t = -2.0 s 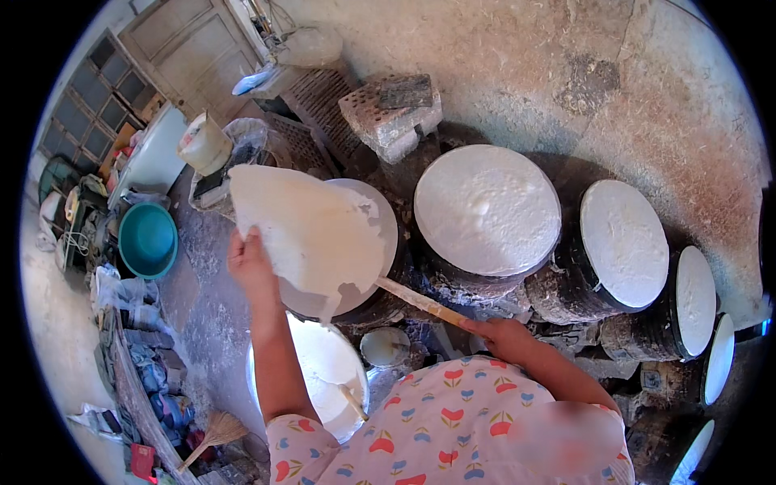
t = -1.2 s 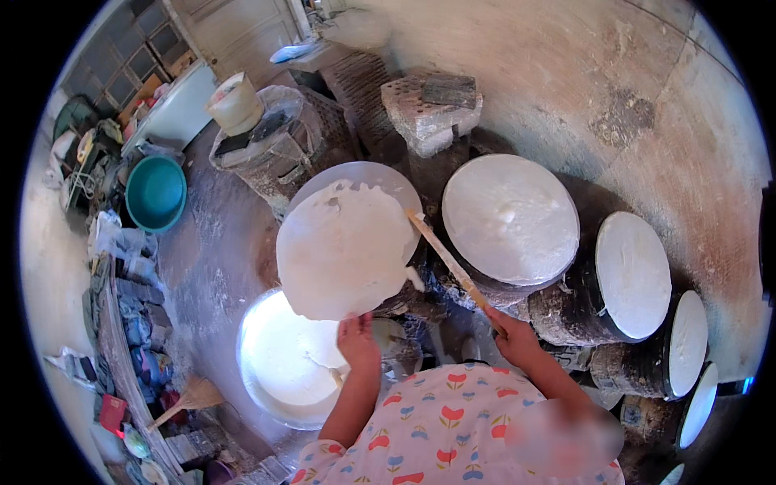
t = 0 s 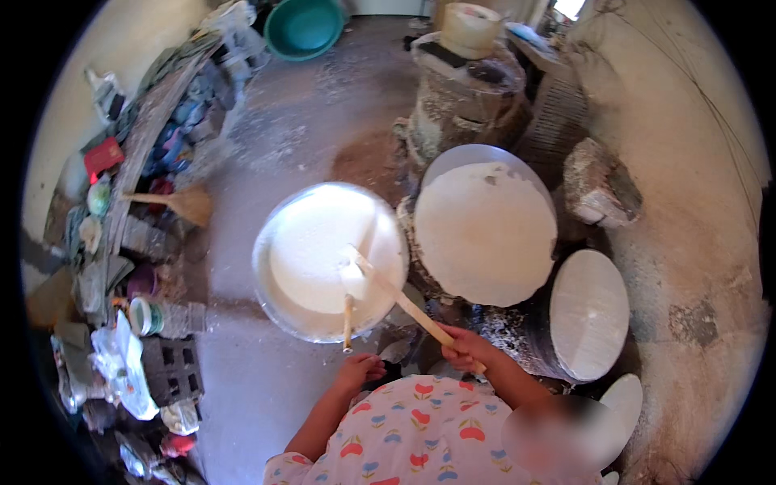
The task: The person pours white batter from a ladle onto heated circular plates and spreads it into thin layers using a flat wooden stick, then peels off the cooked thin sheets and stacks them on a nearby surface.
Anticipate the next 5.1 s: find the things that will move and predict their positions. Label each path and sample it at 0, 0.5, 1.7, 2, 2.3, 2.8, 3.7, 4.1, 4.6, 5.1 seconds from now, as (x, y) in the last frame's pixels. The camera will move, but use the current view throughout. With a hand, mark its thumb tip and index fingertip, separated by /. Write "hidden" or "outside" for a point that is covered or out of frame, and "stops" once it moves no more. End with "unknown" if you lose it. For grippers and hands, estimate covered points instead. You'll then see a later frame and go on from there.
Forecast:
flat wooden stick: (412, 309) (512, 248) (507, 247) (496, 231) (486, 244) (512, 236) (505, 221) (509, 228) (494, 236) (513, 237)
left hand: (374, 357)/(380, 360) (441, 229)/(446, 210) (456, 190)/(461, 186) (458, 197)/(462, 193) (444, 222)/(450, 215) (413, 295)/(423, 286) (396, 318)/(403, 312) (389, 324)/(394, 319) (389, 332)/(393, 328) (387, 334)/(391, 330)
right hand: (446, 348)/(433, 323) (517, 331)/(522, 298) (521, 329)/(518, 300) (513, 310)/(512, 277) (507, 319)/(510, 288) (519, 306)/(525, 275) (513, 288)/(512, 263) (515, 297)/(518, 271) (509, 311)/(508, 283) (515, 302)/(517, 275)

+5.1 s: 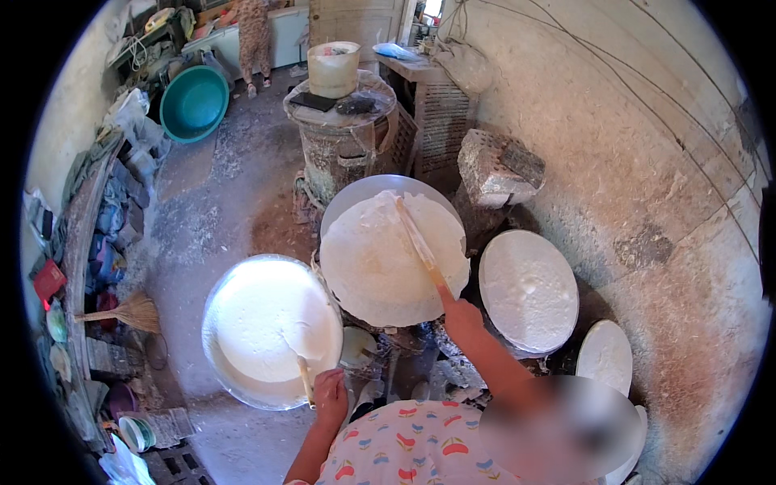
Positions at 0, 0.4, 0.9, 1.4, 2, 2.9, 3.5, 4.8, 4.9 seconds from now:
flat wooden stick: (424, 252) (411, 273) (433, 280) (518, 374) (571, 455) (317, 338) (412, 371) (602, 384) (606, 382)
left hand: (342, 381)/(343, 376) (349, 380)/(351, 375) (353, 374)/(357, 369) (422, 385)/(426, 385) (494, 470)/(498, 470) (336, 439)/(339, 435) (385, 428)/(388, 426) (475, 417)/(478, 417) (474, 416)/(477, 416)
right hand: (449, 310)/(442, 285) (442, 332)/(435, 302) (450, 360)/(449, 327) (489, 442)/(509, 420) outside (369, 382)/(348, 364) (475, 435)/(456, 409) (576, 438)/(587, 421) (579, 434)/(589, 418)

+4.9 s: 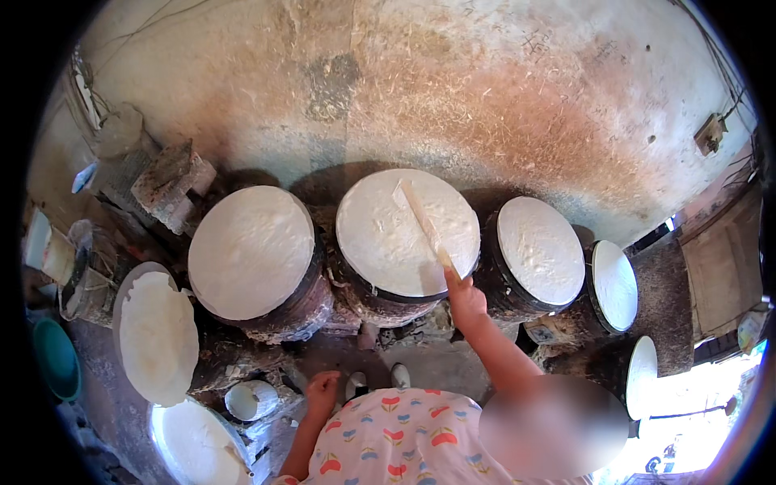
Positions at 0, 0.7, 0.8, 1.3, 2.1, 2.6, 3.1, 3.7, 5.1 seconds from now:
flat wooden stick: (427, 228) (396, 241) (406, 237) (428, 250) (534, 362) (602, 409) (621, 410) (614, 391) (611, 390)
left hand: (334, 380)/(337, 377) (328, 377)/(332, 374) (326, 378)/(329, 374) (319, 380)/(321, 378) (411, 366)/(413, 368) (483, 395)/(489, 394) (519, 382)/(522, 381) (539, 369)/(539, 370) (545, 373)/(545, 374)
right hand: (458, 296)/(450, 274) (442, 302)/(427, 277) (448, 298)/(437, 274) (449, 323)/(437, 296) (509, 425)/(527, 404) (565, 452)/(583, 441) (587, 451)/(603, 437) (591, 438)/(604, 421) (594, 439)/(604, 423)

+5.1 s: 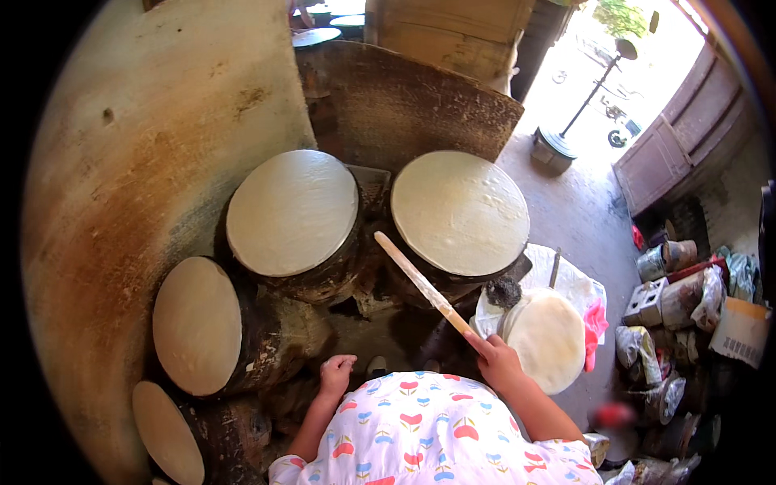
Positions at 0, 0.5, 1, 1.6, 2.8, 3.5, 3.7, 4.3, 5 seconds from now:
flat wooden stick: (429, 292) (438, 279) (485, 324) (483, 336) (501, 312) (521, 286) (550, 278) (562, 236) (411, 279)
thin round white sheet: (460, 212) (460, 212) (464, 214) (474, 200) (463, 208) (489, 182) (476, 211) (460, 212) (460, 212)
left hand: (349, 361)/(353, 358) (368, 349)/(372, 347) (407, 271)/(417, 251) (459, 195)/(461, 195) (470, 252)/(474, 239) (498, 175)/(492, 176) (472, 160)/(468, 165) (353, 336)/(356, 338) (323, 358)/(329, 359)
right hand: (482, 357)/(466, 336) (476, 374)/(470, 349) (507, 407)/(503, 388) (499, 408)/(498, 390) (518, 388)/(518, 367) (533, 364)/(535, 341) (544, 355)/(551, 331) (468, 268)/(471, 264) (385, 255)/(385, 249)

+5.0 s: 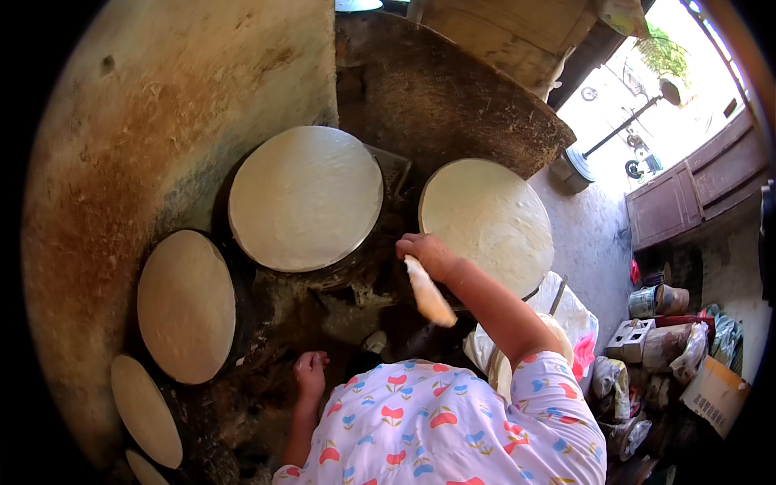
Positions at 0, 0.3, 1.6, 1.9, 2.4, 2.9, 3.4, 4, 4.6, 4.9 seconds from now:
flat wooden stick: (427, 295) (415, 322) (494, 286) (411, 311) (251, 387) (168, 432) (163, 424) (205, 389) (220, 416) (205, 415)
left hand: (317, 355)/(323, 356) (319, 359)/(325, 361) (384, 365)/(386, 368) (331, 402)/(336, 403) (228, 444)/(214, 442) (232, 473)/(218, 472) (257, 476)/(247, 474) (221, 464)/(209, 462) (189, 433)/(176, 427) (182, 427)/(172, 422)
right hand: (403, 264)/(404, 257) (409, 282)/(409, 273) (509, 355)/(509, 344) (472, 359)/(462, 339) (341, 407)/(307, 401) (213, 428)/(186, 429) (205, 423)/(182, 419) (269, 401)/(236, 397) (280, 424)/(248, 424) (272, 425)/(239, 423)

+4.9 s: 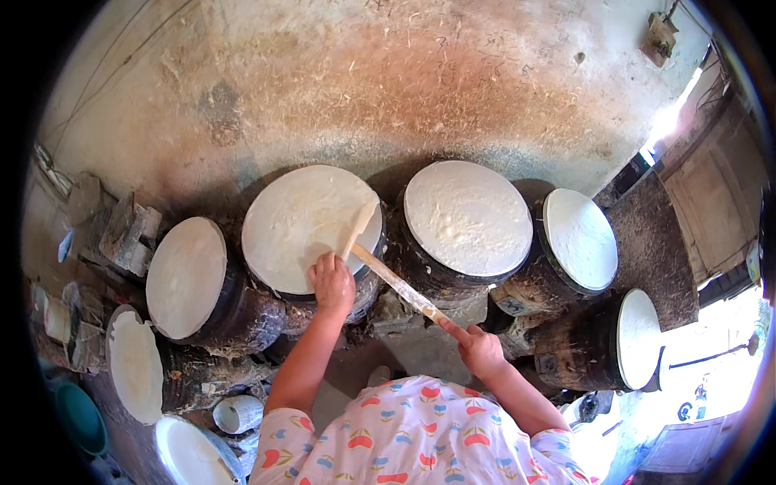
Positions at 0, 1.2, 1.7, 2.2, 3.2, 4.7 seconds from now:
flat wooden stick: (404, 289) (411, 257) (393, 245) (398, 250) (402, 279) outside
thin round white sheet: (310, 228) (311, 228) (303, 221) (296, 219) (254, 162) (608, 467)
left hand: (344, 273)/(340, 260) (331, 266)/(331, 258) (319, 247)/(319, 245) (306, 249)/(306, 248) (217, 149)/(213, 149) (610, 439)/(608, 439)
right hand: (464, 346)/(444, 321) (456, 310)/(434, 276) (441, 302)/(421, 271) (440, 306)/(419, 272) (449, 345)/(432, 315) outside

